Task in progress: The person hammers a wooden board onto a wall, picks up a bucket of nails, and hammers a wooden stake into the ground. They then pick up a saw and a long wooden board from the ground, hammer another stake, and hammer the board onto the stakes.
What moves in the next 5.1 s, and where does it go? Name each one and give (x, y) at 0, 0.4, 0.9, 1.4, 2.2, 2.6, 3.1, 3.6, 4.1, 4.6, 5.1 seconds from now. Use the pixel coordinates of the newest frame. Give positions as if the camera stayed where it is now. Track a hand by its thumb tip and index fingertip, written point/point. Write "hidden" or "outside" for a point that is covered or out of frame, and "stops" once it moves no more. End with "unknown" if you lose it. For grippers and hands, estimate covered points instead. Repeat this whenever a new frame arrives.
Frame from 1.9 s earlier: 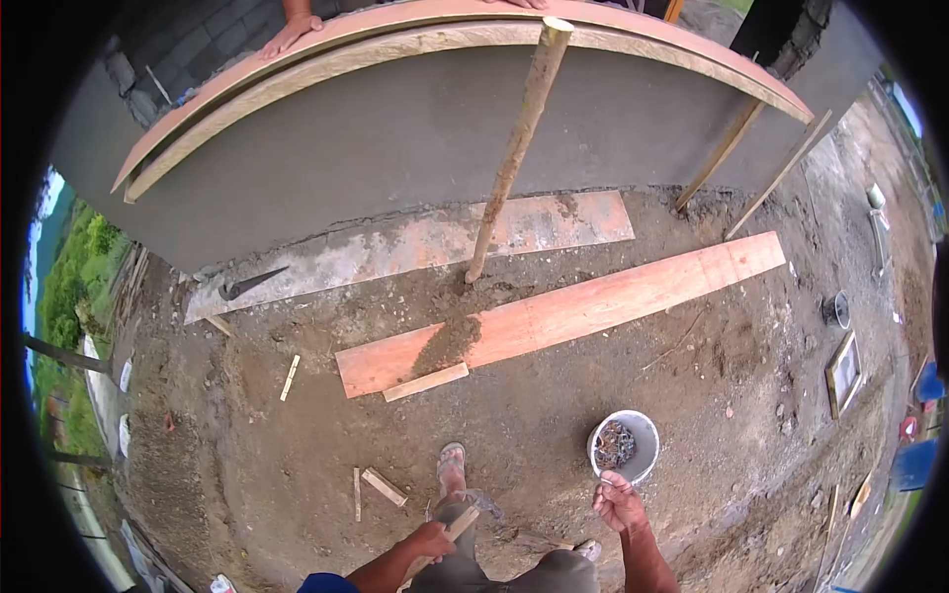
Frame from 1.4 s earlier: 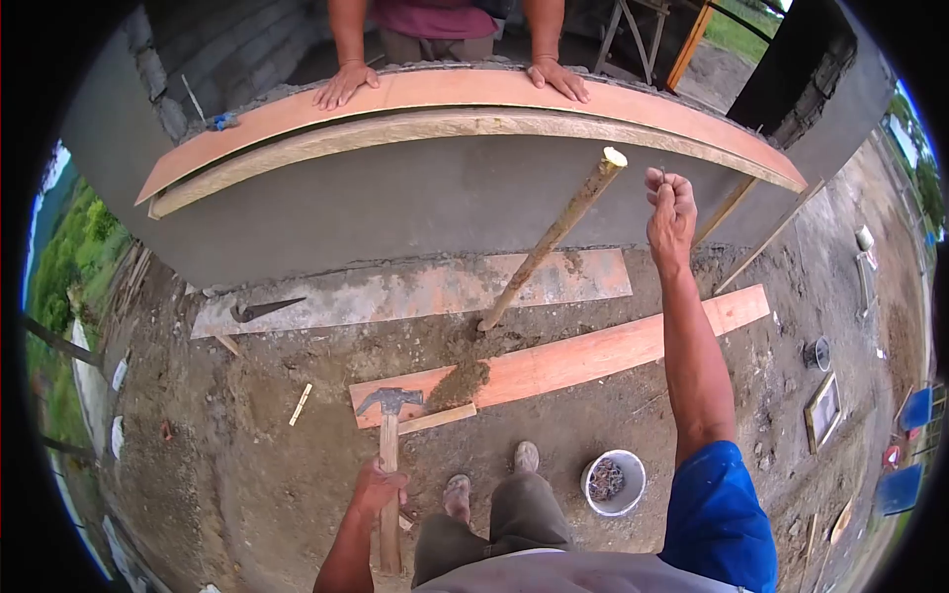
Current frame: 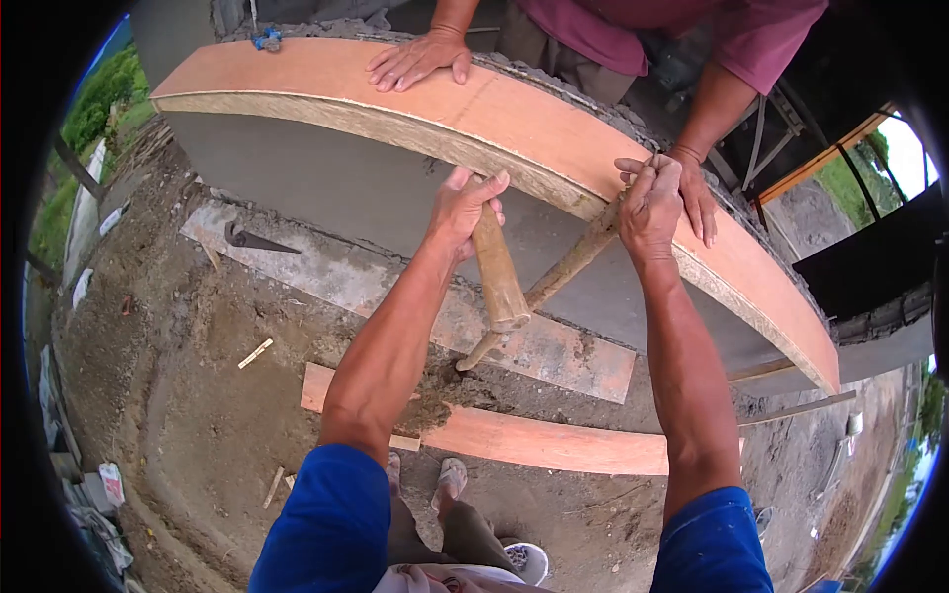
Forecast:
claw hammer with wooden handle: (491, 245) (476, 238) (461, 377) (500, 363) (546, 333) (546, 306) (487, 363) (478, 201) (486, 206) (472, 261) (498, 287)
round wooden stake with sawn top: (556, 276) (559, 276) (559, 276) (537, 273) (534, 268) (542, 263) (548, 271) (562, 268) stops
left hand: (507, 175)/(492, 170) (497, 190)/(478, 181) (475, 397)/(466, 377) (498, 391)/(488, 366) (514, 339)/(519, 307) (521, 327)/(522, 303) (486, 380)/(483, 354) (495, 250)/(481, 244) (494, 234)/(487, 228) (487, 282)/(480, 276) (490, 311)/(493, 282)
right hand: (646, 164)/(643, 163) (673, 228)/(674, 229) (607, 234)/(610, 228) (611, 231)/(614, 227) (595, 249)/(584, 229) (598, 248)/(585, 229) (589, 252)/(613, 240) (596, 223)/(584, 215) (597, 222)/(588, 215) (611, 230)/(590, 223) (580, 230)/(601, 215)

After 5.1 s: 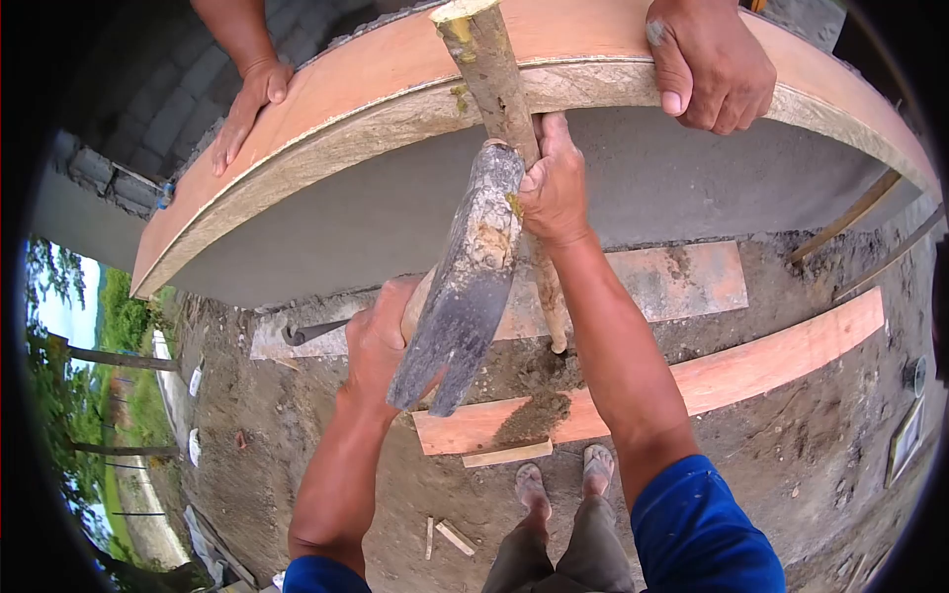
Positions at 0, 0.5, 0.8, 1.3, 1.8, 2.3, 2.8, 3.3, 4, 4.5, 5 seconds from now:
claw hammer with wooden handle: (442, 294) (432, 358) (448, 337) (418, 252) (421, 413) (434, 241) (429, 228) (451, 525) (453, 584) outside (331, 580)
round wooden stake with sawn top: (534, 215) (533, 217) (539, 218) (534, 213) (536, 210) (538, 209) (544, 216) (546, 258) stops
left hand: (451, 330)/(426, 293) (430, 337)/(414, 315) (434, 338)/(425, 311) (405, 313)/(400, 283) (409, 328)/(407, 306) (410, 270)/(406, 240) (396, 265)/(393, 238) (443, 549)/(441, 539) outside outside outside
right hand: (484, 141)/(529, 98) (481, 143)/(517, 104) (474, 139)/(514, 111) (473, 143)/(513, 123) (473, 143)/(515, 130) (470, 145)/(511, 130) (467, 150)/(514, 131) (515, 242)/(540, 179) (268, 203)/(227, 158) (263, 213)/(223, 157) (193, 264)/(163, 233)

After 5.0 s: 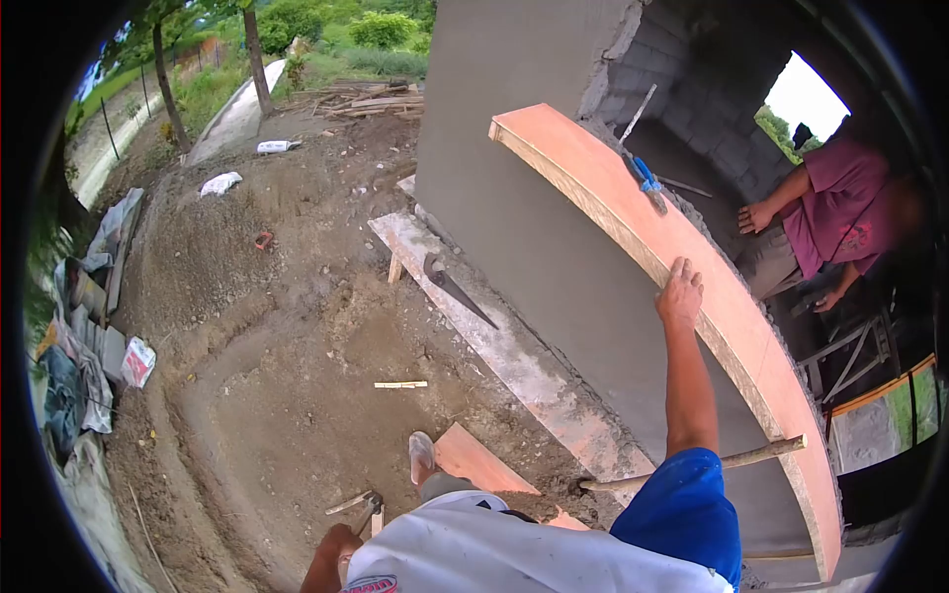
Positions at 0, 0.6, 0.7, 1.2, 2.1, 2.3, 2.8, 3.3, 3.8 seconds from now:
claw hammer with wooden handle: (365, 519) (329, 348) (329, 332) (420, 90) (453, 116) (410, 196) (411, 255) (431, 203) (465, 165)
left hand: (358, 547)/(353, 547) (321, 375)/(317, 376) (320, 353)/(316, 353) (421, 97)/(418, 100) (451, 121)/(450, 123) (407, 202)/(407, 204) (406, 257)/(403, 260) (425, 202)/(428, 209) (461, 162)/(466, 168)
right hand: (664, 296)/(684, 260) (539, 124)/(565, 126) (541, 122)/(564, 125) (556, 125)/(585, 129) (533, 130)/(564, 124) (518, 145)/(543, 124) (522, 146)/(549, 131) (522, 152)/(520, 119) (522, 149)/(520, 119)

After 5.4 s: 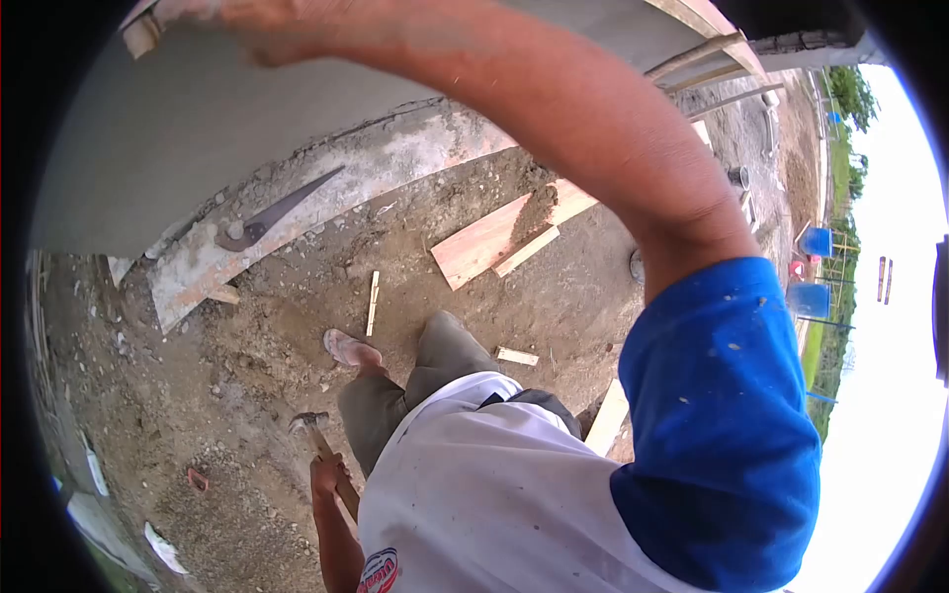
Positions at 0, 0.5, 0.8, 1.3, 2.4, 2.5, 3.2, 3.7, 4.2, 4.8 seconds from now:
claw hammer with wooden handle: (329, 460) (392, 418) (429, 393) hidden (697, 394) (723, 381) (778, 322) (759, 293) (793, 303) (779, 327)
left hand: (346, 459)/(344, 465) (414, 434)/(412, 439) (422, 404)/(420, 411) (513, 451)/(509, 448) (698, 405)/(694, 397) (723, 392)/(720, 384) (776, 330)/(775, 327) (761, 299)/(758, 293) (791, 308)/(791, 305) (779, 332)/(779, 330)
right hand: (241, 50)/(183, 24) (640, 409)/(640, 407) (571, 506)/(572, 504) (544, 537)/(543, 533) (620, 509)/(616, 508) (648, 490)/(645, 489) (738, 394)/(736, 392) (750, 371)/(747, 374) (756, 376)/(755, 378) (763, 364)/(762, 363)

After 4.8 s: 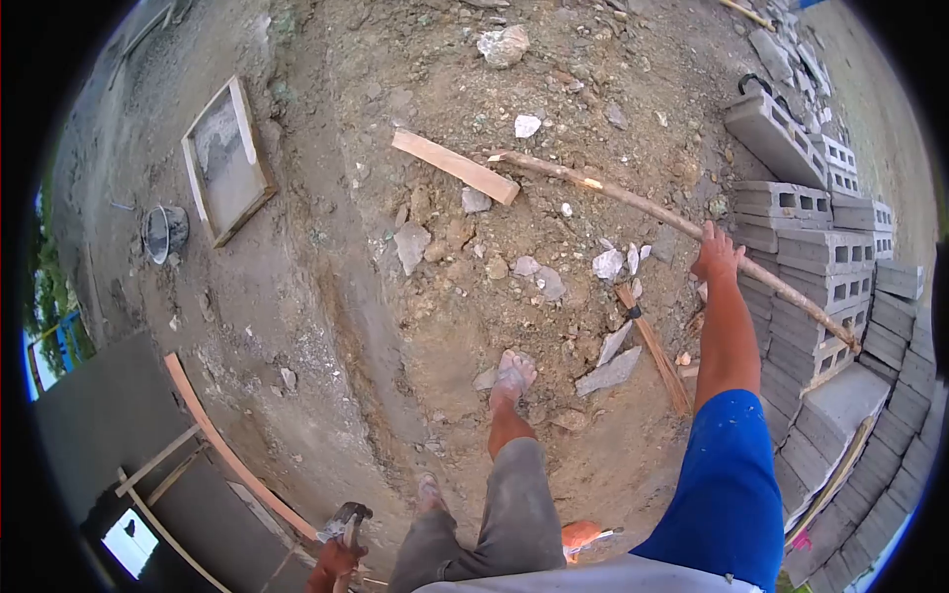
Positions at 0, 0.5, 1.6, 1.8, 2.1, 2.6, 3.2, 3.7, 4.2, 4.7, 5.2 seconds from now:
claw hammer with wooden handle: (348, 544) outside outside outside outside outside outside outside outside outside outside
forked wooden stake: (682, 225) (421, 307) outside outside outside outside outside outside outside outside outside
left hand: (365, 551)/(356, 553) outside outside outside outside outside outside outside outside outside outside
right hand: (704, 261)/(708, 233) (556, 456)/(569, 437) outside outside outside outside outside outside outside outside outside

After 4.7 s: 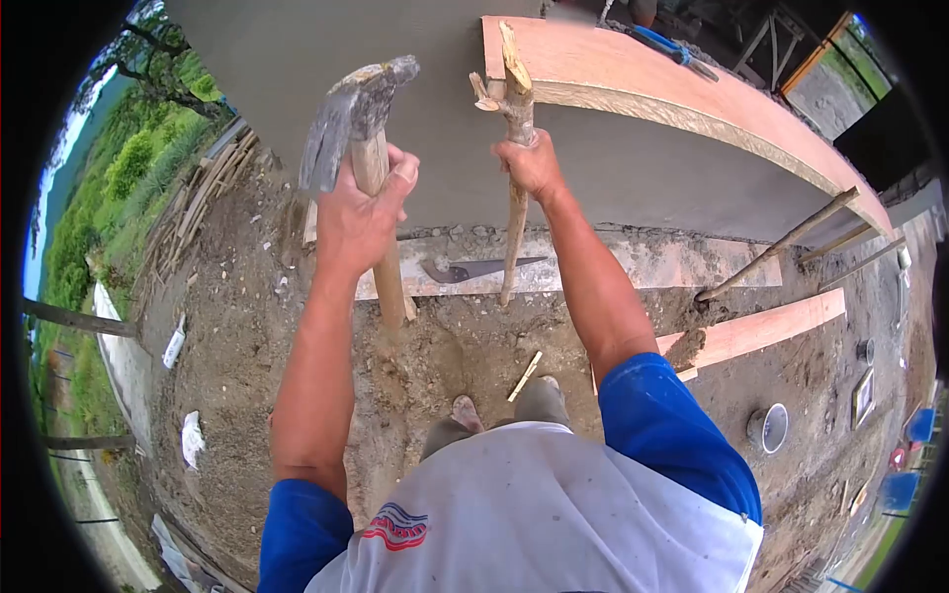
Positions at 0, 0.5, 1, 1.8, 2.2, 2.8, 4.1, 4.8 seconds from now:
claw hammer with wooden handle: (371, 178) (507, 126) (541, 152) (474, 83) (482, 112) (484, 117) (350, 401) (434, 541)
forked wooden stake: (519, 185) (548, 207) (556, 161) (545, 169) (547, 160) (546, 146) (502, 251) (408, 287)
left hand: (415, 163)/(399, 163) (575, 53)/(586, 52) (572, 76)/(579, 84) (505, 65)/(494, 56) (495, 66)/(486, 66) (502, 63)/(498, 65) (364, 381)/(358, 384) (446, 524)/(445, 533)
right hand: (494, 149)/(503, 153) (536, 148)/(543, 157) (528, 141)/(537, 140) (530, 134)/(535, 133) (531, 135)/(535, 137) (530, 136)/(533, 131) (494, 216)/(503, 215) (379, 283)/(383, 280)

